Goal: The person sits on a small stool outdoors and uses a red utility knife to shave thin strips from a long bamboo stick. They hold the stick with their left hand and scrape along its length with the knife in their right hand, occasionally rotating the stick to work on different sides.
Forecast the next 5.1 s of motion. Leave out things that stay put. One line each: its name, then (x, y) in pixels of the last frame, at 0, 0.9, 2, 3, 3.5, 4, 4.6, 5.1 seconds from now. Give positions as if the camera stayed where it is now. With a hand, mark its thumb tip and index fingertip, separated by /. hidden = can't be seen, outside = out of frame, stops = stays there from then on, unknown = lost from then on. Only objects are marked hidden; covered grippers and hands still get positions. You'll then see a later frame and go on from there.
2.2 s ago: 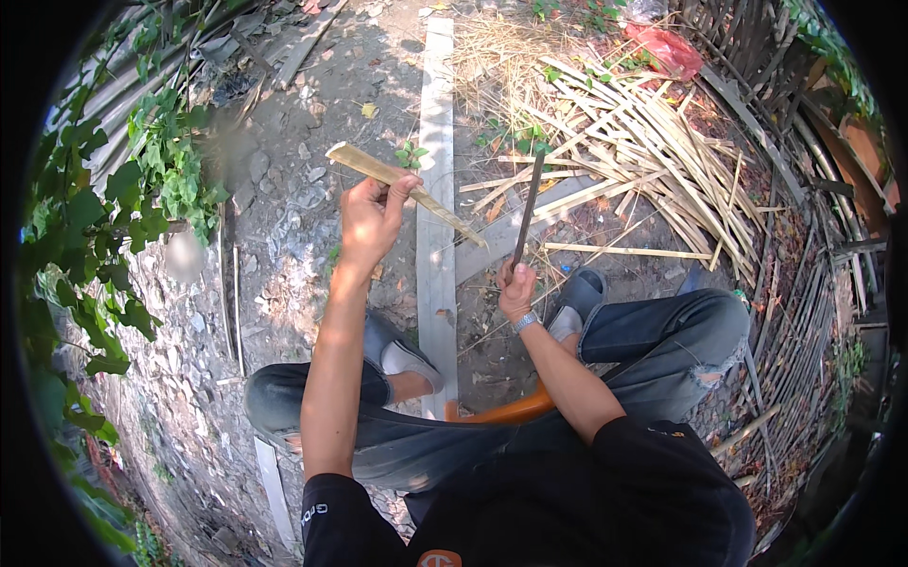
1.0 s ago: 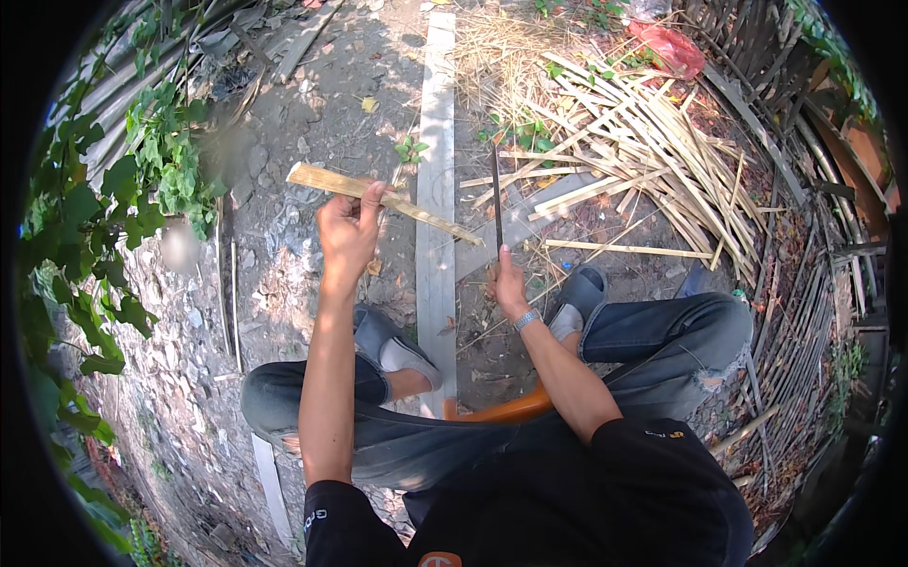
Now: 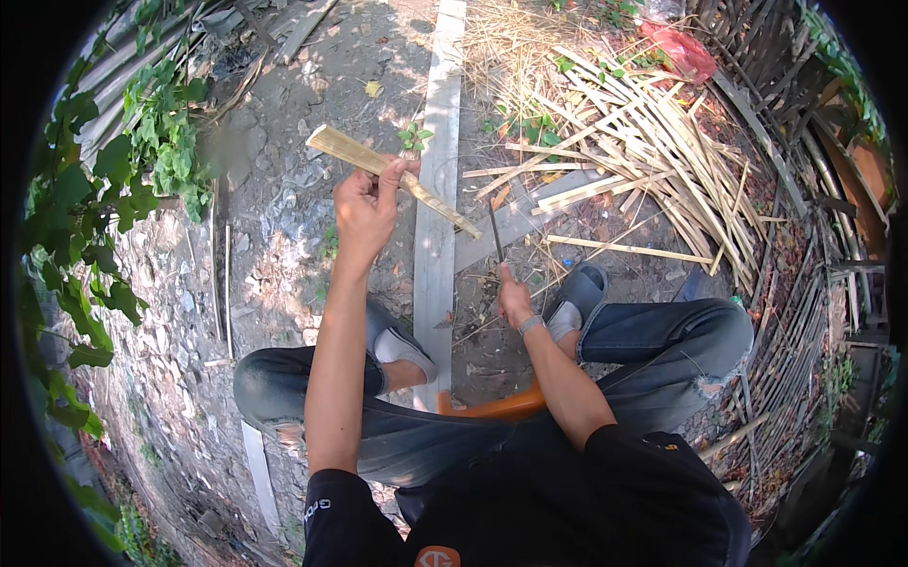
long bamboo stick: (413, 186) (390, 204) (405, 184) (416, 184) (404, 190) (395, 196) (374, 206) (374, 214)
dark-bladed machete: (497, 238) (487, 265) (537, 205) (528, 209) (493, 244) (495, 208) (734, 133) (694, 320)
left hand: (396, 166)/(401, 170) (371, 172)/(377, 169) (347, 118)/(358, 141) (360, 130)/(376, 150) (347, 122)/(363, 146) (316, 146)/(352, 168) (266, 196)/(328, 190) (260, 200)/(317, 190)
right hand: (504, 266)/(500, 297) (499, 289)/(501, 321) (515, 249)/(506, 273) (503, 259)/(498, 286) (500, 278)/(495, 304) (499, 251)/(494, 280) (701, 190)/(683, 222) (673, 337)/(678, 341)

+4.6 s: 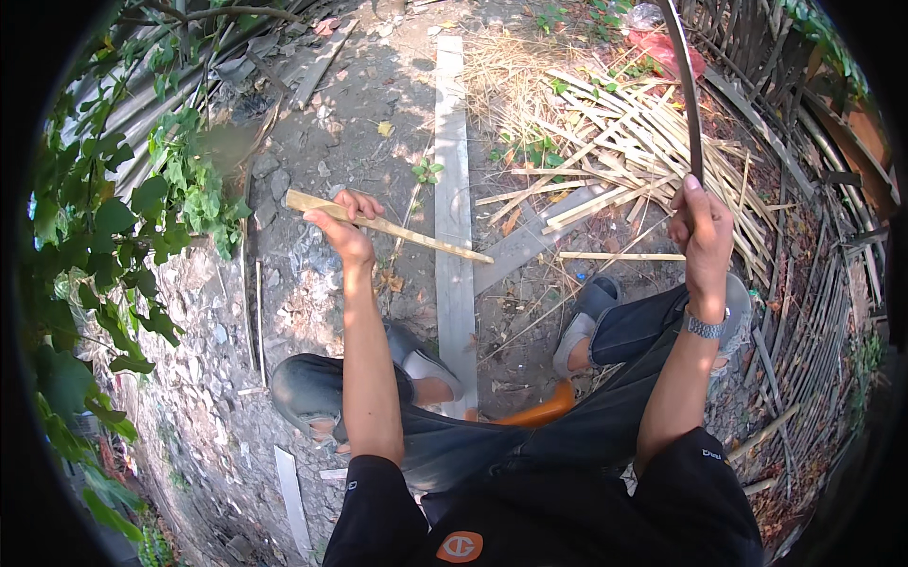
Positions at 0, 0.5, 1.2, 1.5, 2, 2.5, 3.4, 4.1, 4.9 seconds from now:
long bamboo stick: (394, 230) (395, 237) (394, 245) (366, 288) (314, 313) (417, 360) (361, 146) (404, 177) (488, 243)
dark-bladed machete: (692, 120) (703, 314) (653, 288) stops
red utility knife: hidden (662, 372) (661, 369) (662, 365) (719, 296) (486, 291) (405, 170) (442, 191) (589, 126)
left hand: (298, 223)/(353, 217) (293, 227)/(343, 218) (300, 239)/(336, 227) (229, 288)/(265, 262) (187, 450)/(209, 404) (321, 511)/(333, 445) (363, 229)/(387, 213) (398, 254)/(418, 237) (413, 366)/(430, 342)
right hand: (683, 182)/(672, 216) (692, 337)/(698, 340) (643, 367)/(667, 364) (653, 378)/(669, 375) (712, 284)/(708, 293) (429, 306)/(427, 303) (396, 187)/(437, 190) (439, 198)/(474, 197) (613, 128)/(633, 138)

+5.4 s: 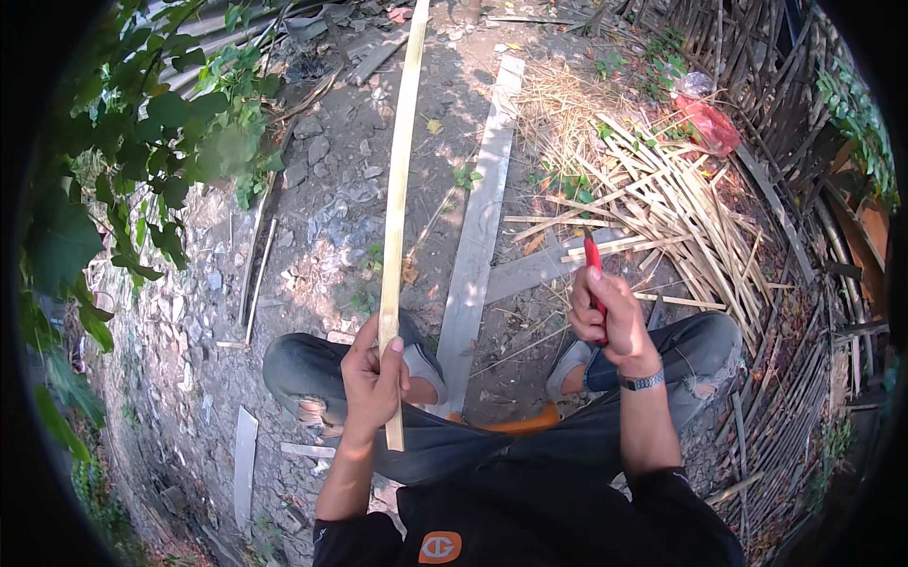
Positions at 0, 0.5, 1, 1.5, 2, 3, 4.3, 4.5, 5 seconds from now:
long bamboo stick: (396, 213) (431, 239) (402, 221) (455, 169) (435, 189) (497, 216) (363, 324) (329, 335) (302, 309)
red utility knife: (594, 269) (565, 305) (614, 120) (479, 192) (460, 226) (580, 240) (543, 313) (441, 409) (461, 372)
left hand: (397, 341)/(390, 309) (426, 397)/(415, 361) (399, 351)/(400, 325) (444, 215)/(451, 212) (431, 244)/(437, 244) (467, 308)/(473, 303) (394, 416)/(398, 402) (375, 432)/(376, 413) (362, 429)/(357, 408)
right hand: (599, 259)/(600, 295) (588, 270)/(583, 287) (604, 96)/(613, 129) (478, 205)/(508, 193) (463, 237)/(491, 230) (570, 242)/(585, 252) (549, 322)/(551, 347) (434, 439)/(456, 426) (445, 392)/(456, 380)

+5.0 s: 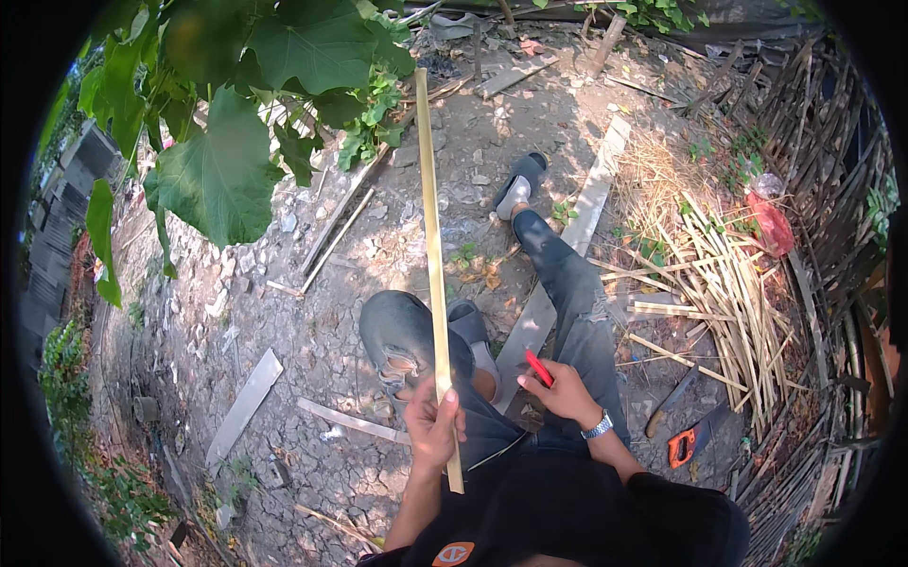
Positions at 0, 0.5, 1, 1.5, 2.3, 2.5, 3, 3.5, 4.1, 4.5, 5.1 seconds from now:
long bamboo stick: (436, 262) (535, 294) (543, 315) (483, 319) (516, 303) (518, 300) (530, 329) (544, 335) (503, 332) (530, 362) (541, 370)
red utility knife: (539, 369) (567, 358) (546, 386) (499, 344) (610, 307) (521, 371) (574, 299) (539, 338) (514, 380) (597, 248) (666, 208)
left hand: (452, 389)/(449, 370) (519, 390)/(536, 366) (525, 393)/(524, 361) (470, 403)/(469, 375) (504, 384)/(493, 351) (506, 384)/(495, 349) (499, 426)/(493, 390) (516, 414)/(510, 377) (495, 406)/(486, 373) (490, 449)/(491, 416) (461, 467)/(472, 436)
right hand: (522, 383)/(529, 376) (567, 362)/(562, 369) (540, 398)/(556, 395) (506, 334)/(526, 341) (614, 312)/(604, 333) (514, 381)/(534, 380) (566, 303)/(567, 318) (533, 344)/(536, 347) (510, 384)/(531, 382) (586, 253)/(592, 271) (664, 212)/(661, 235)

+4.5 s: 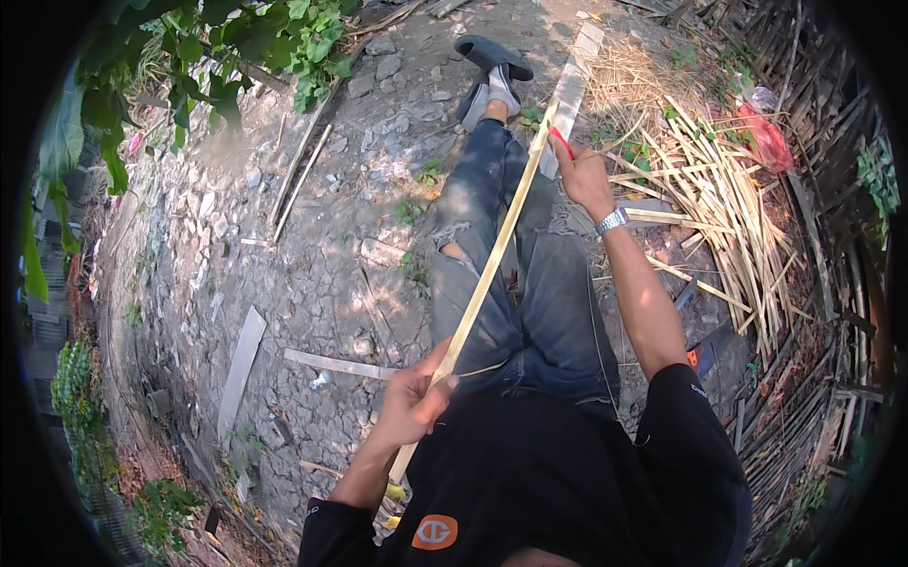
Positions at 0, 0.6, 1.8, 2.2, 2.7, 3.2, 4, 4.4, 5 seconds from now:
long bamboo stick: (488, 275) (506, 284) (487, 219) (489, 226) (462, 225) (480, 254) (511, 247) (521, 293) (521, 226)
red utility knife: (562, 143) (641, 100) (528, 237) (500, 299) (481, 260) (585, 164) (514, 307) (613, 158) (662, 183)
left hand: (451, 381)/(451, 342) (425, 404)/(434, 366) (465, 312)/(470, 280) (470, 301)/(479, 274) (452, 292)/(459, 262) (457, 353)/(464, 316) (488, 333)/(492, 300) (469, 390)/(480, 350) (489, 324)/(482, 284)
right hand: (548, 149)/(561, 171) (639, 103)/(639, 131) (524, 248)/(525, 246) (493, 309)/(522, 304) (473, 275)/(504, 266) (581, 162)/(596, 188) (514, 307)/(542, 309) (614, 164)/(621, 188) (645, 184)/(647, 194)

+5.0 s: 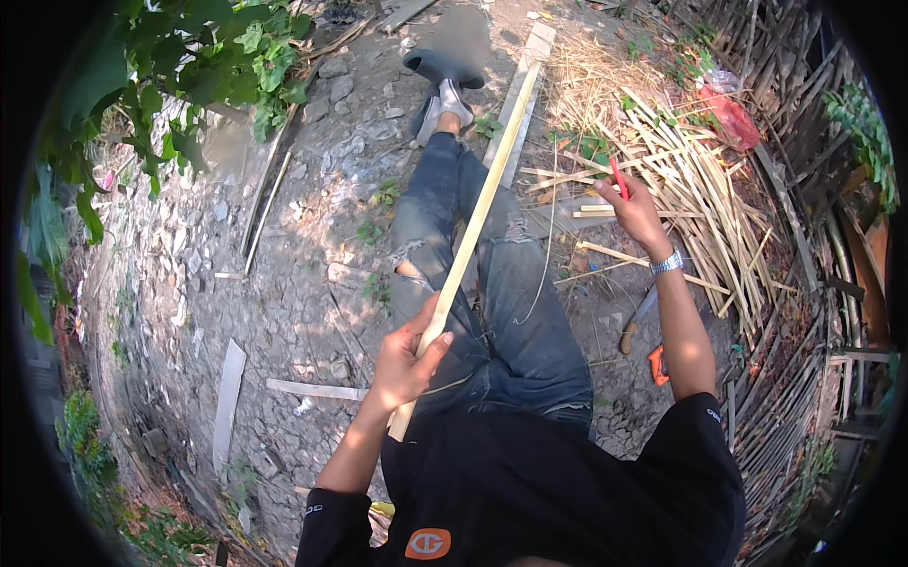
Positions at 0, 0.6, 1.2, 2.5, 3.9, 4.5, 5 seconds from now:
long bamboo stick: (471, 238) (473, 241) (481, 254) (474, 260) (463, 247) (487, 308) (462, 283)
red utility knife: (619, 177) (563, 156) (527, 214) (658, 167) (475, 311) (585, 148) (487, 309)
left hand: (448, 340)/(438, 300) (443, 356)/(433, 313) (459, 360)/(448, 317) (427, 397)/(420, 353) (448, 333)/(449, 298) (451, 394)/(453, 357) (443, 362)/(443, 325)
right hand: (601, 180)/(605, 190) (551, 168)/(549, 176) (521, 220)/(542, 236) (643, 165)/(635, 177) (475, 312)/(499, 299) (576, 162)/(592, 189) (485, 316)/(517, 312)

